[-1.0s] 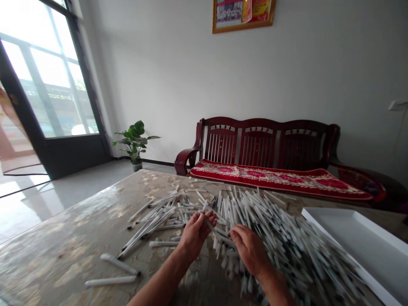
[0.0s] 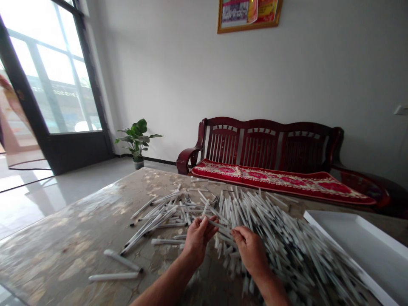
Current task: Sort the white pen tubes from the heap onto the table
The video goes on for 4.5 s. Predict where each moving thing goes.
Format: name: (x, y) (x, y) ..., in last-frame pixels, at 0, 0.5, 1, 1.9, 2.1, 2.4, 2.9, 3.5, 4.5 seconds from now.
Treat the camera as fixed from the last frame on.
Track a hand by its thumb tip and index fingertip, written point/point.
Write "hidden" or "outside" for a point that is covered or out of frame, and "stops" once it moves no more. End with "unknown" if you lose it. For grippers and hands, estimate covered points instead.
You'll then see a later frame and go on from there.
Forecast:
thin black pen refill: hidden hidden hidden hidden hidden (230, 219) (231, 218) (221, 223) hidden
white pen tube: (217, 225) (217, 225) (218, 224) (215, 222) (217, 224) (199, 212) (203, 213) hidden hidden
left hand: (209, 217)/(206, 221) (209, 218)/(206, 221) (210, 217)/(207, 221) (204, 215)/(202, 219) (208, 216)/(206, 221) (191, 210)/(191, 212) (205, 215)/(205, 207) (204, 234)/(204, 234) (224, 235)/(226, 236)
right hand: (233, 228)/(231, 235) (234, 228)/(231, 229) (236, 226)/(232, 232) (237, 235)/(234, 233) (236, 230)/(233, 231) (246, 225)/(244, 228) (247, 227)/(242, 222) (238, 230)/(232, 230) (234, 226)/(232, 233)

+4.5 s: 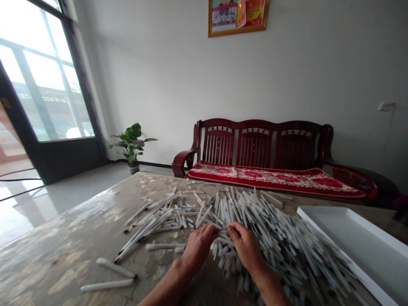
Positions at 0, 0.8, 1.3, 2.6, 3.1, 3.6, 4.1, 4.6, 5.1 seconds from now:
thin black pen refill: hidden hidden hidden hidden (230, 218) (227, 217) (223, 221) (223, 223) hidden
white pen tube: (218, 232) (218, 231) (219, 232) (219, 229) (206, 214) (206, 210) hidden hidden hidden
bunch of white pen tubes: (150, 222) (150, 222) (150, 222) (150, 222) (150, 222) (150, 222) (145, 223) (159, 224) (166, 221)
left hand: (218, 235)/(220, 236) (218, 234)/(219, 236) (217, 234)/(218, 236) (216, 232)/(219, 231) (208, 224)/(212, 223) (207, 223)/(212, 211) (167, 214)/(164, 205) (178, 222)/(174, 213) (165, 201)/(158, 199)
right hand: (228, 226)/(226, 233) (230, 226)/(226, 229) (229, 226)/(229, 237) (231, 227)/(229, 231) (249, 217)/(247, 219) (237, 224)/(236, 222) (235, 227)/(232, 225) stops

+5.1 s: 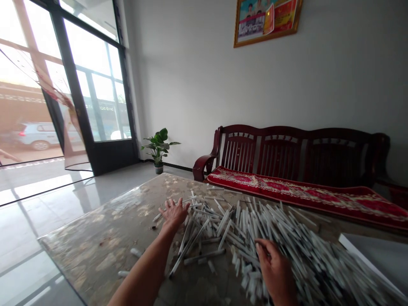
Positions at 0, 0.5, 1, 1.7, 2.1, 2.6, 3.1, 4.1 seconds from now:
capped white pen: (130, 274) (130, 274) (130, 274) hidden hidden (175, 265) (177, 271) (177, 271)
capped white pen with black end: (138, 254) (138, 254) (138, 254) hidden hidden (181, 253) (183, 261) (183, 261)
bunch of white pen tubes: (188, 224) (203, 226) (200, 237) (200, 237) (203, 243) stops
left hand: (188, 203)/(181, 200) (206, 214)/(204, 209) (172, 222)/(168, 215) (162, 256)/(158, 242) (194, 239)/(194, 226) (208, 262)/(210, 264) (214, 260)/(219, 253) (249, 251)/(250, 256)
right hand: (259, 245)/(255, 243) (258, 246)/(253, 243) (251, 250)/(246, 248) (245, 253)/(240, 252) (228, 277)/(218, 268) (224, 274)/(218, 275) (240, 265)/(236, 266) (268, 242)/(274, 263)

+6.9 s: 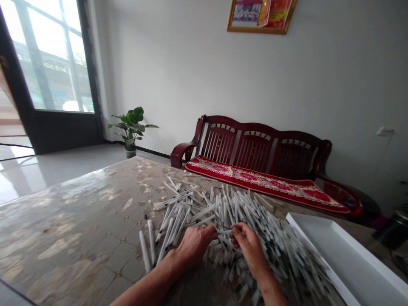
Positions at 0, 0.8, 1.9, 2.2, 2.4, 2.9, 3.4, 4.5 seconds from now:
thin black pen refill: hidden hidden hidden (238, 219) (239, 217) (222, 230) (220, 234) hidden
white pen tube: (222, 232) (222, 231) (220, 235) (211, 213) (205, 210) (206, 216) hidden hidden
left hand: (215, 234)/(214, 239) (214, 232)/(213, 238) (217, 235)/(221, 232) (206, 212)/(216, 211) (205, 213)/(208, 207) (202, 222)/(205, 217) (191, 207)/(192, 208) (220, 236)/(219, 235)
right hand: (233, 227)/(230, 229) (233, 229)/(232, 230) (231, 231)/(227, 228) (251, 224)/(249, 223) (249, 226)/(248, 219) (228, 235)/(228, 239) (229, 241)/(229, 243) (227, 229)/(228, 243)

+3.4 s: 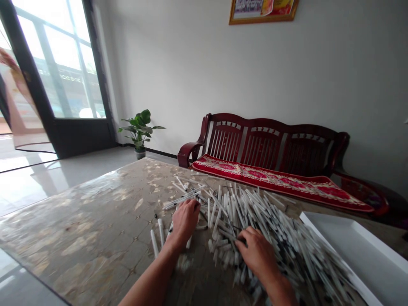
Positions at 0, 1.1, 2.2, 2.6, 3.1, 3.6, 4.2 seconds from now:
thin black pen refill: (230, 234) hidden hidden hidden hidden hidden (241, 221)
white pen tube: hidden (229, 227) (232, 229) (232, 228) (232, 228) (229, 227) (212, 217)
left hand: (200, 206)/(201, 207) (230, 236)/(229, 235) (227, 233)/(228, 232) (227, 234)/(228, 233) (226, 234)/(228, 233) (222, 229)/(225, 230) (214, 220)/(216, 220)
right hand: (239, 241)/(239, 243) (237, 228)/(239, 244) (245, 226)/(244, 236) (244, 226)/(242, 233) (242, 229)/(241, 234) (244, 237)/(239, 231) (259, 224)/(257, 227)

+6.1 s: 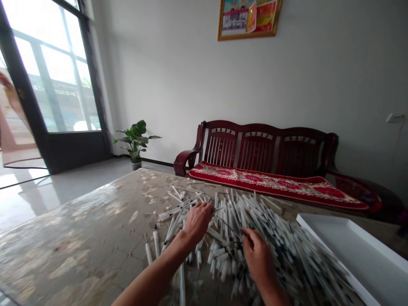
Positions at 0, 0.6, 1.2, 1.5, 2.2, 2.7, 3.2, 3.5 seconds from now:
white pen tube: (210, 210) (221, 227) (221, 230) (221, 229) (221, 230) (221, 229) (219, 228) (204, 221)
left hand: (211, 215)/(213, 214) (223, 225)/(220, 228) (222, 226)/(220, 230) (221, 226)/(220, 230) (222, 226)/(219, 230) (221, 225)/(219, 232) (220, 223)/(217, 229) (209, 216)/(208, 222)
right hand: (246, 236)/(240, 231) (238, 234)/(238, 250) (237, 235)/(235, 245) (239, 233)/(234, 240) (235, 235)/(234, 234) (237, 235)/(235, 236) (238, 236)/(234, 236) (246, 234)/(243, 238)

